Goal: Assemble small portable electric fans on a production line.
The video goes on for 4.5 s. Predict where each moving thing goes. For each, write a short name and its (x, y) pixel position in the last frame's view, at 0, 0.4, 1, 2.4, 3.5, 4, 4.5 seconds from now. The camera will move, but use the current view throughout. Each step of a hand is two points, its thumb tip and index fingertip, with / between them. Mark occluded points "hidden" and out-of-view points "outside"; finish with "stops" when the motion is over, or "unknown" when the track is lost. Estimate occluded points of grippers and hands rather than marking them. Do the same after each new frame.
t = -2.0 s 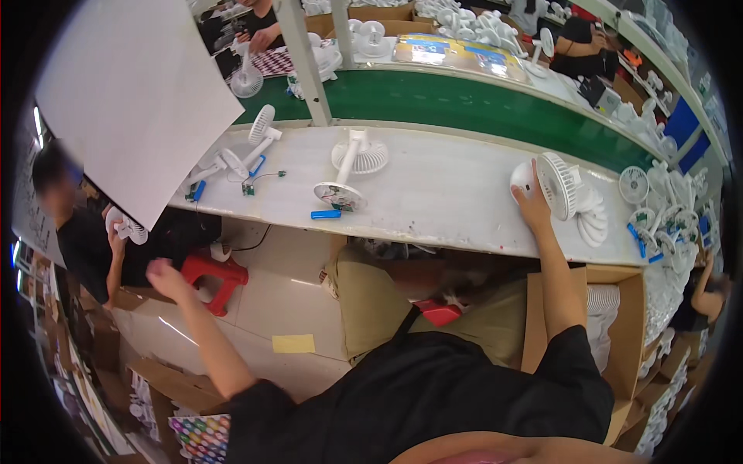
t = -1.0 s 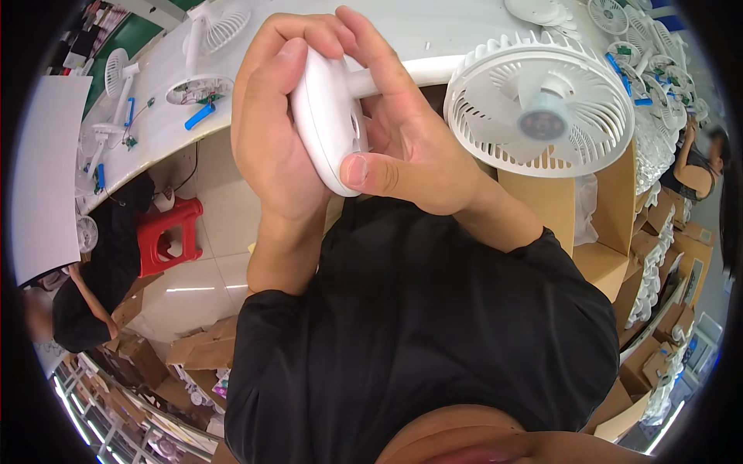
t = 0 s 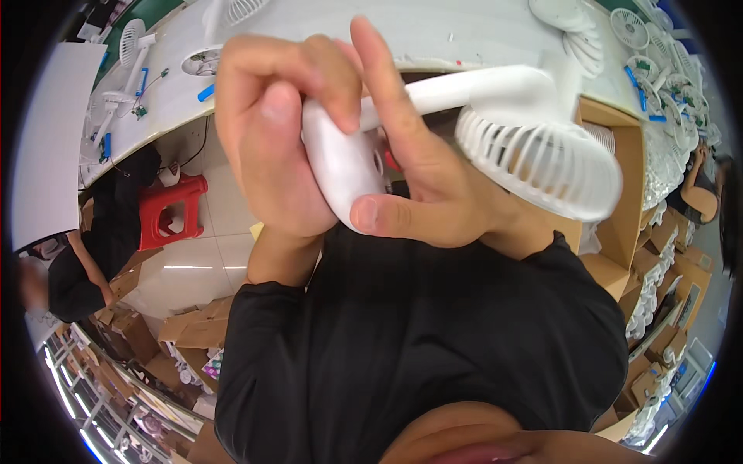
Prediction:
white portable fan: (470, 122) (468, 108) (475, 340) (497, 72) (453, 295) (390, 366) (482, 260)
left hand: (277, 118)/(320, 101) (302, 76)/(337, 34) (388, 280)/(391, 271) (183, 88)/(245, 30) (385, 313)/(384, 302) (146, 270)/(220, 223) (252, 239)/(337, 178)
right hand: (354, 223)/(350, 48) (351, 217)/(370, 38) (424, 327)/(390, 245) (394, 163)/(357, 41) (421, 287)/(371, 191) (371, 322)/(336, 135) (367, 293)/(320, 110)

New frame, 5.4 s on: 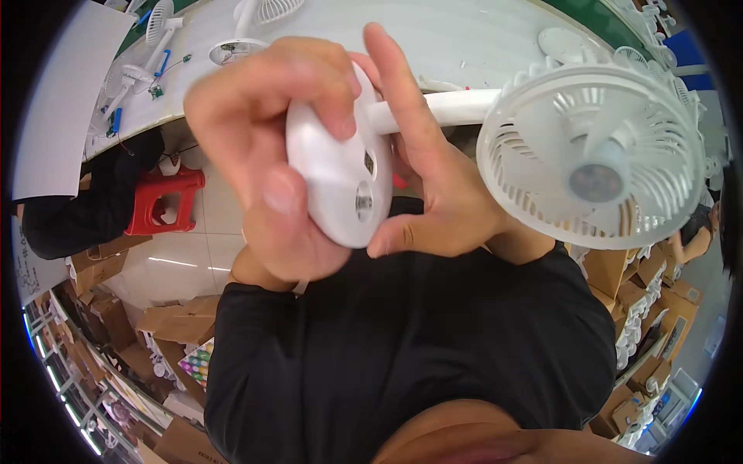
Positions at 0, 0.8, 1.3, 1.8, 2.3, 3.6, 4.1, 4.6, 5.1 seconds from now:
white portable fan: (493, 139) outside outside outside stops
white fan with open base: (250, 26) (250, 26) (263, 20) outside (416, 2) (396, 36) outside (513, 10) (536, 18)
left hand: (272, 205)/(328, 96) (332, 17)/(335, 0) (236, 64)/(239, 45) outside (409, 20)/outside (347, 20)/outside outside (467, 0)/outside outside
right hand: (367, 253)/(364, 48) (411, 76)/(403, 38) outside outside (461, 16)/(427, 1) outside (450, 57)/(462, 23) (540, 22)/(543, 4) (557, 45)/(568, 27)

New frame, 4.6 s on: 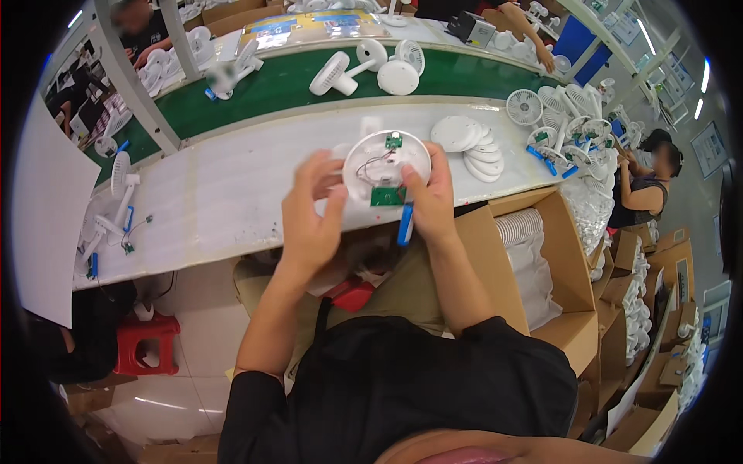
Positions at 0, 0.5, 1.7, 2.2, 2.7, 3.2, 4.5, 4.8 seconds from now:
white fan with open base: (385, 166) (409, 141) stops
white fan with blue battery: (346, 70) (349, 67) (286, 136) (301, 156) (304, 168) (297, 157) (292, 163) (292, 163)
round white base cover: hidden (370, 54) (227, 134) (250, 169) (249, 189) (211, 222) hidden hidden
left hand: (340, 190)/(337, 163) (324, 90)/(314, 74) (185, 244)/(184, 236) (194, 232)/(193, 224) (218, 204)/(214, 191) (200, 221)/(190, 211) (219, 226)/(218, 219) (225, 215)/(224, 208)
right hand: (406, 169)/(408, 147) (435, 168)/(441, 145) (204, 103)/(200, 24) (263, 155)/(264, 145) (269, 177)/(267, 166) (263, 164)/(258, 150) outside (303, 160)/(295, 147)

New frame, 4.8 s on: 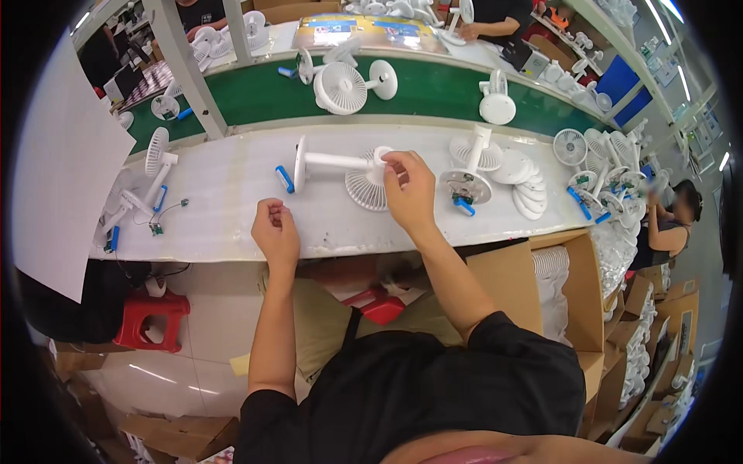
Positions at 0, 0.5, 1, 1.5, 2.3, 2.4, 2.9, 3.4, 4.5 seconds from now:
white portable fan: (353, 86) (362, 84) (357, 87) (366, 74) (250, 338) (223, 353) (144, 393) (100, 354) (91, 347)
left hand: (283, 211)/(283, 203) (288, 197)/(288, 190) (288, 197)/(288, 191) (290, 192)/(291, 186) (260, 349)/(231, 301) (230, 363)/(223, 326) (155, 415)/(152, 402) (104, 377)/(102, 366) (97, 372)/(98, 359)
right hand: (383, 171)/(377, 156) (382, 76)/(389, 61) (353, 76)/(357, 82) (366, 54)/(360, 64) (250, 256)/(234, 275) (213, 321)/(195, 321) (312, 294)/(300, 292) (312, 292)/(304, 288) (312, 288)/(305, 285)

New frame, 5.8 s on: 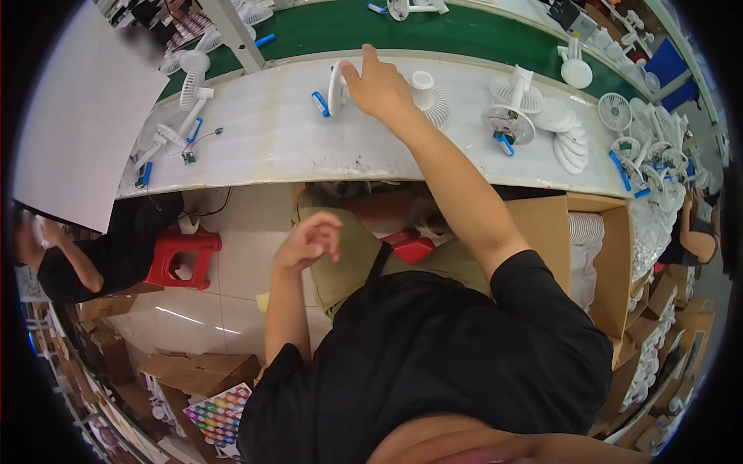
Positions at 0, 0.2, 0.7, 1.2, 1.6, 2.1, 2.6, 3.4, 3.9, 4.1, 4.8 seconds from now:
white fan with open base: (512, 108) (512, 108) (512, 108) (512, 108) (512, 108) (512, 108) (512, 108) (512, 108) (512, 108) (508, 85) (482, 92)
white fan with blue battery: (392, 95) (390, 92) (391, 112) (406, 128) (403, 116) (393, 105) (412, 111) (400, 87) (406, 91) (387, 93) (355, 107)
round white base cover: hidden hidden hidden hidden hidden hidden hidden (554, 101) (554, 101) (554, 101) (536, 95)
blue cylindrical battery: (320, 104) (320, 104) (419, 184) (425, 180) (431, 170) (439, 155) (426, 108) (395, 88) (386, 95) (367, 99) (338, 118)
left hand: (324, 243)/(336, 224) (333, 191)/(340, 180) (326, 132)/(323, 105) (382, 135)/(389, 106) (381, 122)/(388, 102) (371, 116)/(371, 95) (382, 133)/(384, 112) (384, 97)/(378, 76) (377, 95)/(378, 76) (357, 101)/(354, 80) (318, 116)/(303, 90)
right hand: (352, 73)/(360, 69) (343, 75)/(357, 83) (424, 71)/(389, 79) (441, 81)/(416, 98) (442, 74)/(419, 88) (443, 176)/(449, 146) (452, 130)/(442, 105) (438, 103)/(434, 87) (540, 120)/(545, 103) (511, 101)/(512, 92) (543, 93)/(555, 85)

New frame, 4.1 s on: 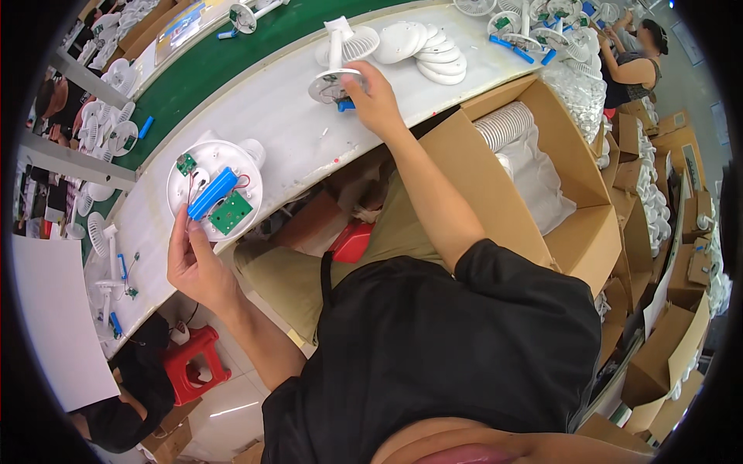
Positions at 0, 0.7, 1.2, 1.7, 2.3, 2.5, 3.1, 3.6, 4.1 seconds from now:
white fan with open base: (339, 66) (307, 102) stops
white fan with blue battery: (216, 186) (203, 217) (207, 226) (214, 227) (207, 233) (227, 205) (222, 221) (247, 229) (246, 222)
round white base cover: (398, 41) (379, 50) (349, 137) (244, 242) (229, 253) (258, 235) (245, 251) (276, 260) (265, 259)
blue cylindrical battery: (212, 194) (204, 227) (207, 236) hidden hidden hidden hidden hidden hidden
left hand: (192, 225)/(179, 206) (179, 258)/(156, 241) (188, 263)/(164, 248) (221, 268)/(195, 253) (236, 285)/(201, 267) (250, 282)/(208, 257) (227, 287)/(208, 260) (272, 289)/(244, 263) (209, 269)/(234, 249)
right hand: (348, 83)/(346, 71) (386, 43)/(393, 25) (373, 138)/(387, 93) (262, 231)/(250, 182) (239, 253)/(220, 215) (267, 238)/(240, 179) (253, 257)/(225, 209) (276, 272)/(250, 227) (269, 267)/(250, 230)

